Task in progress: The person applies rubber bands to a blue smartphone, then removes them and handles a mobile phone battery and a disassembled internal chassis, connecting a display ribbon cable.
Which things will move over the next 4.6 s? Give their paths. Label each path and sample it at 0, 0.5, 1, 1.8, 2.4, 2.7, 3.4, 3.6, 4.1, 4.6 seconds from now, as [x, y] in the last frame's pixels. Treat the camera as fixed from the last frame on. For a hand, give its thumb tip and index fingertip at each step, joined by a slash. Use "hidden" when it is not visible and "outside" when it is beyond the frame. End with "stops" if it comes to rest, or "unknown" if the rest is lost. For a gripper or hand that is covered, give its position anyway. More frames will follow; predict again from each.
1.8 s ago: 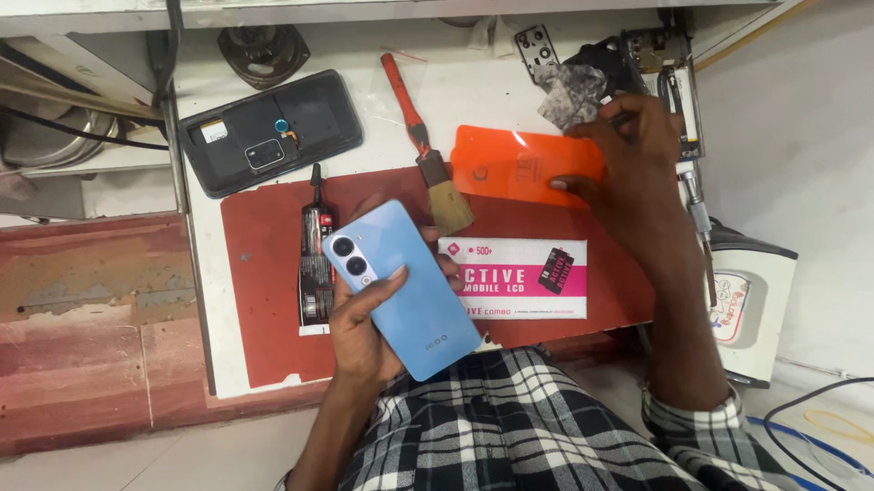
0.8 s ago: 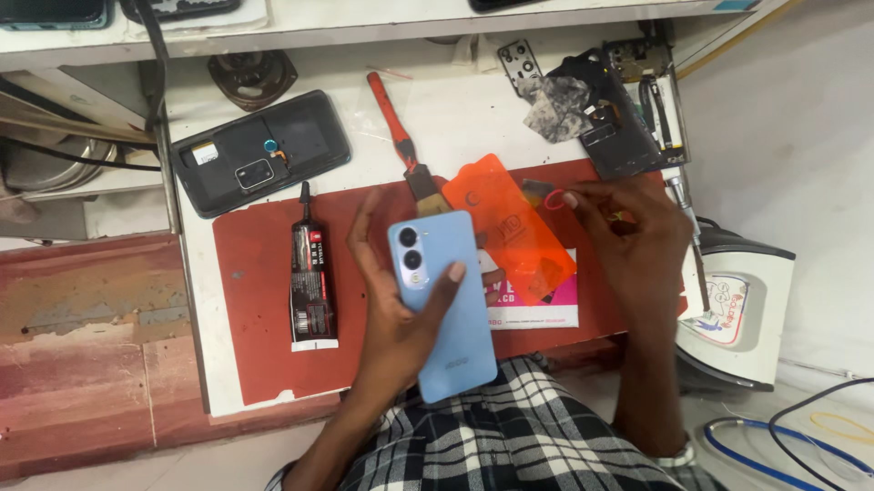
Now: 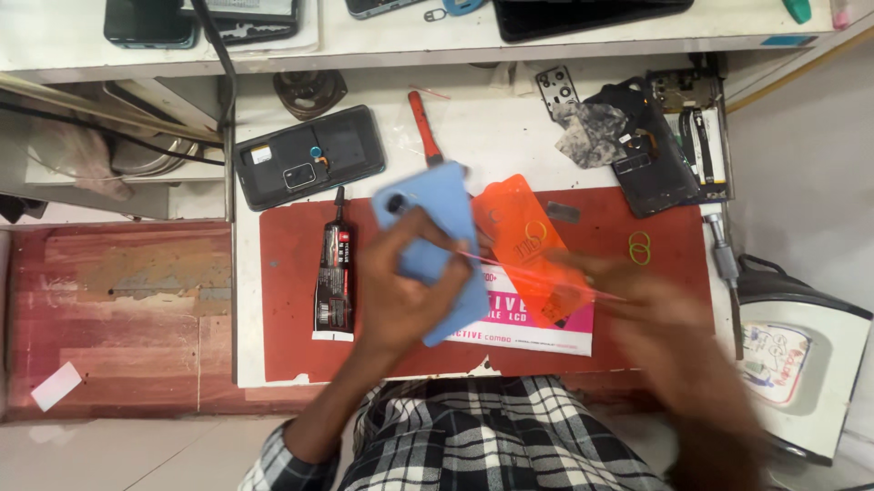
blue smartphone: [432, 252] [508, 278] [507, 308] [437, 249] [419, 243] [445, 241] [496, 332] [430, 302] [461, 268] [461, 260]
pink rubber band: [526, 273] [679, 276] [553, 297] [474, 244] [451, 238] [471, 226] [456, 341] [391, 310] [437, 266] [438, 255]
yellow-green rubber band: [535, 232] [535, 232] [535, 232] [535, 232] [535, 232] [535, 232] [521, 245] [517, 248] [507, 258] [560, 274]
left hand: [464, 252]/[454, 254] [523, 287]/[474, 194] [527, 330]/[548, 284] [442, 195]/[466, 171] [417, 193]/[431, 162] [387, 189]/[417, 223] [513, 320]/[512, 220] [441, 272]/[381, 158] [500, 267]/[496, 263] [493, 263]/[484, 243]
right hand: [585, 316]/[553, 294] [645, 321]/[644, 211] [518, 366]/[511, 241] [525, 332]/[488, 307] [540, 274]/[529, 237] [490, 316]/[495, 270] [569, 230]/[538, 236] [539, 257]/[532, 243] [524, 266]/[518, 258] [582, 288]/[600, 215]

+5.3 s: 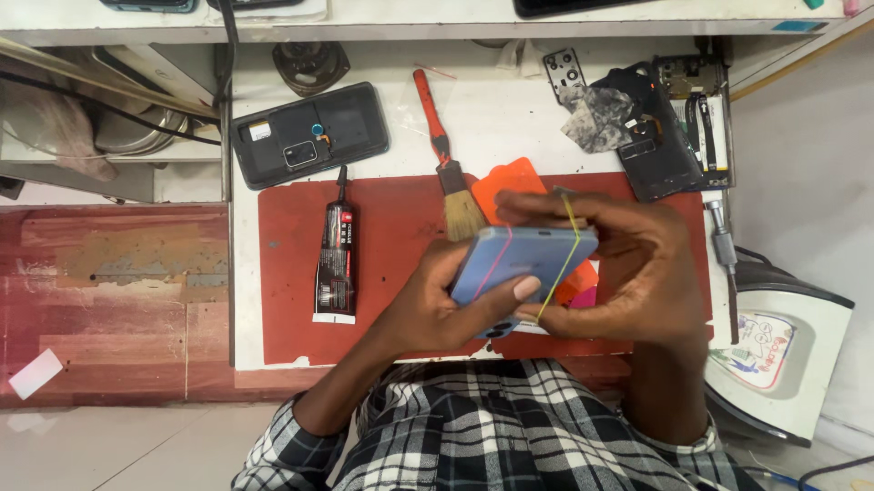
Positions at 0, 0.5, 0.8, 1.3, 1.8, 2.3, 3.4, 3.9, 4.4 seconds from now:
blue smartphone: [519, 273] [449, 219] [461, 219] [415, 224] [467, 234] [489, 245] [411, 197] [468, 280] [481, 306]
pink rubber band: [493, 263] [425, 220] [437, 224] [393, 232] [441, 240] [469, 240] [392, 178] [452, 267] hidden
yellow-green rubber band: [563, 266] [486, 225] [492, 217] [493, 227] [495, 236] [511, 214] [431, 171] [488, 295] hidden
yellow-green rubber band: [635, 228] [635, 228] [635, 228] [635, 228] [659, 241] [530, 238] [503, 262] [641, 246] [594, 325]
yellow-green rubber band: [636, 240] [636, 240] [636, 240] [636, 240] [657, 248] [531, 242] hidden hidden [600, 275]
left hand: [526, 290]/[531, 269] [459, 179]/[466, 166] [472, 167]/[491, 152] [417, 182]/[428, 176] [444, 181]/[480, 167] [532, 252]/[523, 245] [460, 237]/[443, 232] [502, 282]/[484, 163] [491, 308]/[482, 167]
right hand: [527, 315]/[526, 199] [499, 339]/[481, 319] [526, 297]/[499, 264] [675, 242]/[689, 225] [670, 241]/[680, 244] [560, 248]/[553, 238] [589, 291]/[561, 275] [599, 290]/[626, 149] [596, 360]/[568, 300]

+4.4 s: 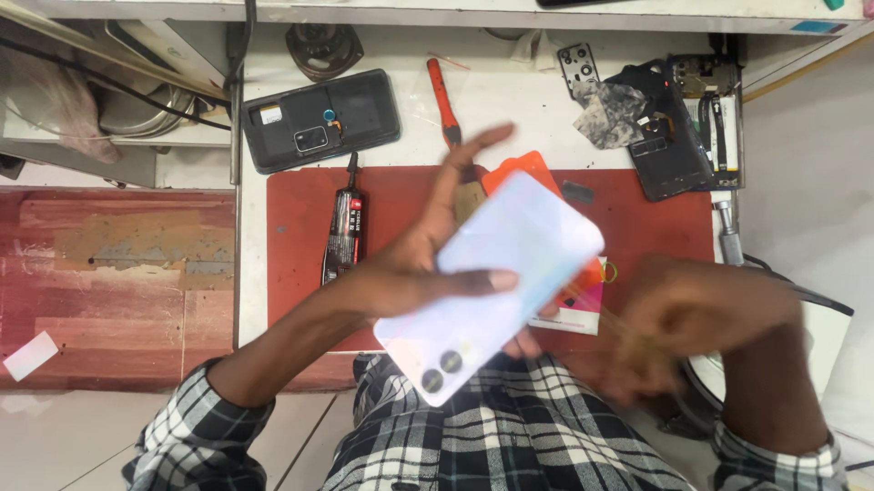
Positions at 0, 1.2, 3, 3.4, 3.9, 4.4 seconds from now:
blue smartphone: [488, 286] [495, 298] [409, 231] [441, 215] [509, 213] [447, 149]
pink rubber band: hidden hidden [382, 233] [417, 208] [490, 210] [425, 128]
yellow-green rubber band: hidden hidden [429, 225] [464, 212] [466, 168] [467, 122]
yellow-green rubber band: [601, 311] [540, 284] [395, 161] [441, 143] [524, 147] [455, 110]
yellow-green rubber band: hidden hidden hidden hidden [593, 210] [637, 237]
left hand: [499, 288]/[494, 145] [489, 331]/[550, 258] [408, 217]/[384, 152] [446, 213]/[407, 121] [561, 232]/[561, 199] [498, 199]/[487, 207]
right hand: [599, 348]/[573, 288] [536, 312]/[523, 264] unknown

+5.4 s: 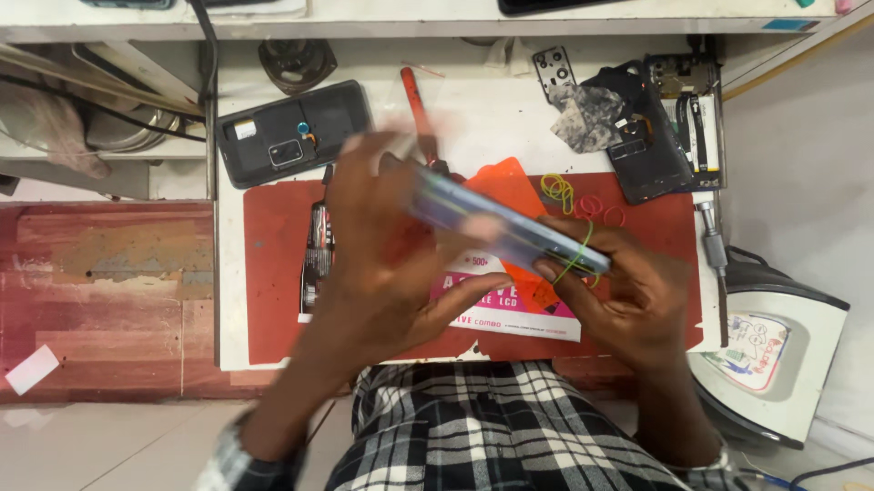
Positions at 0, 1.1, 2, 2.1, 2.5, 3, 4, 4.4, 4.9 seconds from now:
blue smartphone: [503, 225] [538, 257] [449, 258] [438, 251] [457, 248] [488, 240] [521, 307] [527, 306] [510, 249]
pink rubber band: hidden [561, 274] [471, 273] [457, 267] [477, 251] [506, 236] hidden hidden [521, 254]
yellow-green rubber band: hidden hidden [425, 244] [413, 239] [430, 244] [462, 230] hidden hidden [476, 220]
yellow-green rubber band: [576, 254] [499, 335] [408, 318] [407, 314] [446, 310] [478, 304] hidden hidden [458, 332]
yellow-green rubber band: [587, 277] [587, 277] [587, 277] [587, 277] [587, 281] [515, 259] [541, 293] [522, 302] [632, 298]
yellow-green rubber band: hidden [619, 301] [480, 211] [463, 198] [467, 182] [500, 181] hidden hidden [533, 194]
left hand: [489, 252]/[499, 210] [515, 274]/[492, 183] [459, 256]/[435, 179] [458, 257]/[430, 182] [472, 272]/[433, 171] [510, 264]/[505, 249] [499, 337]/[534, 263] [491, 326]/[534, 281] [471, 237]/[485, 211]
right hand: [546, 274]/[558, 229] [662, 294]/[723, 175] [632, 226]/[641, 205] [623, 274]/[631, 244] [596, 292]/[597, 274] [531, 268]/[524, 257] [543, 327]/[526, 274] [520, 351]/[509, 270] [784, 358]/[716, 349]

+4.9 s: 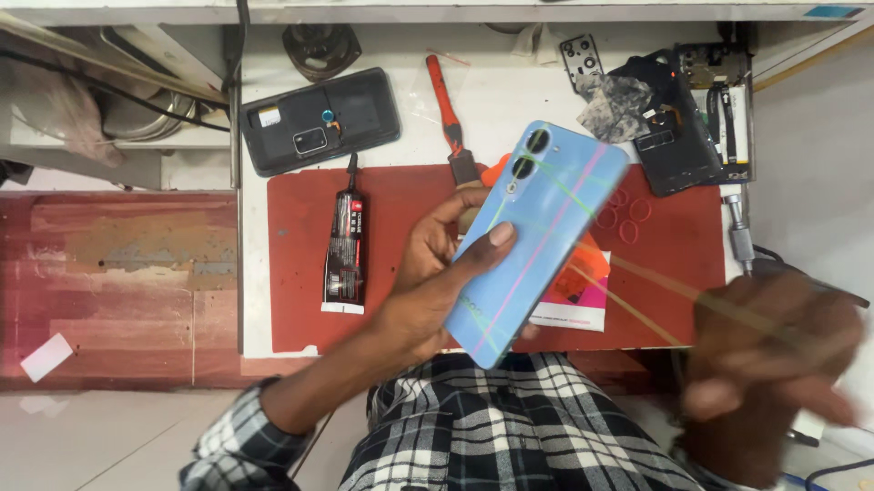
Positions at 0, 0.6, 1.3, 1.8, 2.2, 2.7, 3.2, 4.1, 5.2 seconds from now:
blue smartphone: [535, 243] [554, 278] [514, 262] [502, 250] [503, 245] [498, 240] [486, 247] [481, 219] [451, 192]
pink rubber band: [546, 248] [532, 266] [518, 284] [519, 264] [519, 259] [516, 256] [504, 267] [505, 226] hidden
yellow-green rubber band: [503, 211] [501, 228] [500, 244] [479, 227] [481, 222] [476, 229] [471, 235] [455, 213] hidden
yellow-green rubber band: [478, 322] hidden hidden [439, 300] [445, 301] [445, 308] [444, 314] hidden [478, 268]
yellow-green rubber band: [655, 297] [612, 271] [527, 249] [511, 228] [513, 226] [512, 224] [497, 234] [486, 194] [447, 170]
yellow-green rubber band: [563, 188] [597, 259] [561, 229] [543, 214] [545, 211] [536, 215] [527, 218] [493, 158] [442, 136]
pink rubber band: hidden hidden hidden hidden hidden hidden hidden [617, 244] [663, 253]
left hand: [499, 228]/[510, 204] [530, 304]/[533, 245] [511, 275]/[512, 208] [493, 250]/[486, 191] [493, 245]/[489, 185] [496, 241]/[454, 212] [483, 258]/[459, 207] [489, 246]/[451, 160] [472, 223]/[460, 208]
right hand: [807, 364]/[739, 352] [565, 304]/[607, 163] [573, 267]/[578, 203] [535, 275]/[588, 179] [544, 261]/[583, 177] [544, 257]/[576, 179] [531, 264]/[565, 190] [623, 250]/[634, 243] [590, 296]/[644, 204]

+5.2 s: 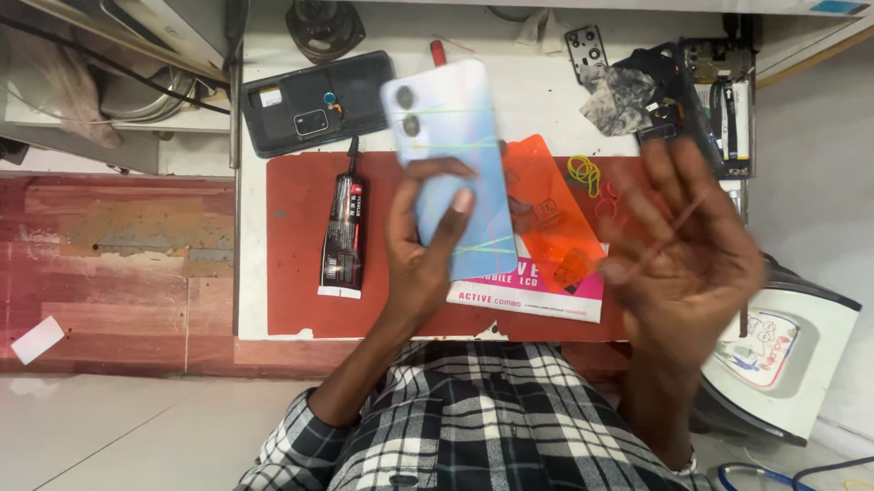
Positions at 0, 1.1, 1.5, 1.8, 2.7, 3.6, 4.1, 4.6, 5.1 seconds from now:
blue smartphone: [452, 170] [543, 264] [506, 232] [516, 198] [537, 268] [505, 195] [459, 197] [474, 215] [494, 228]
pink rubber band: hidden hidden [473, 212] [476, 169] hidden [478, 223] [429, 219] [446, 225] [460, 231]
yellow-green rubber band: hidden hidden hidden [528, 194] hidden [533, 178] [492, 189] [514, 209] [526, 224]
yellow-green rubber band: [481, 248] [522, 195] [539, 172] [521, 114] [584, 262] [565, 265] [508, 281] [496, 298] [492, 311]
yellow-green rubber band: [448, 147] hidden hidden [502, 245] hidden [496, 192] [460, 202] [477, 219] [493, 225]
yellow-green rubber band: [442, 112] hidden hidden hidden hidden [458, 150] [431, 150] [463, 165] [492, 169]
pink rubber band: [672, 229] [548, 257] [610, 286] [635, 237] [550, 263] [535, 230] [486, 245] [489, 262] [493, 270]
left hand: [474, 202]/[461, 188] [496, 282]/[577, 238] [480, 240]/[480, 209] [482, 201]/[484, 160] [502, 294]/[511, 231] [461, 248]/[414, 124] [344, 200]/[466, 166] [417, 216]/[405, 156] [441, 217]/[412, 153]
right hand: [596, 275]/[652, 179] [534, 322]/[526, 224] [671, 416]/[619, 362] [784, 266]/[841, 177] [539, 293]/[548, 255] [595, 259]/[548, 240] [539, 303]/[519, 278] [551, 307]/[505, 275] [572, 258]/[511, 231]

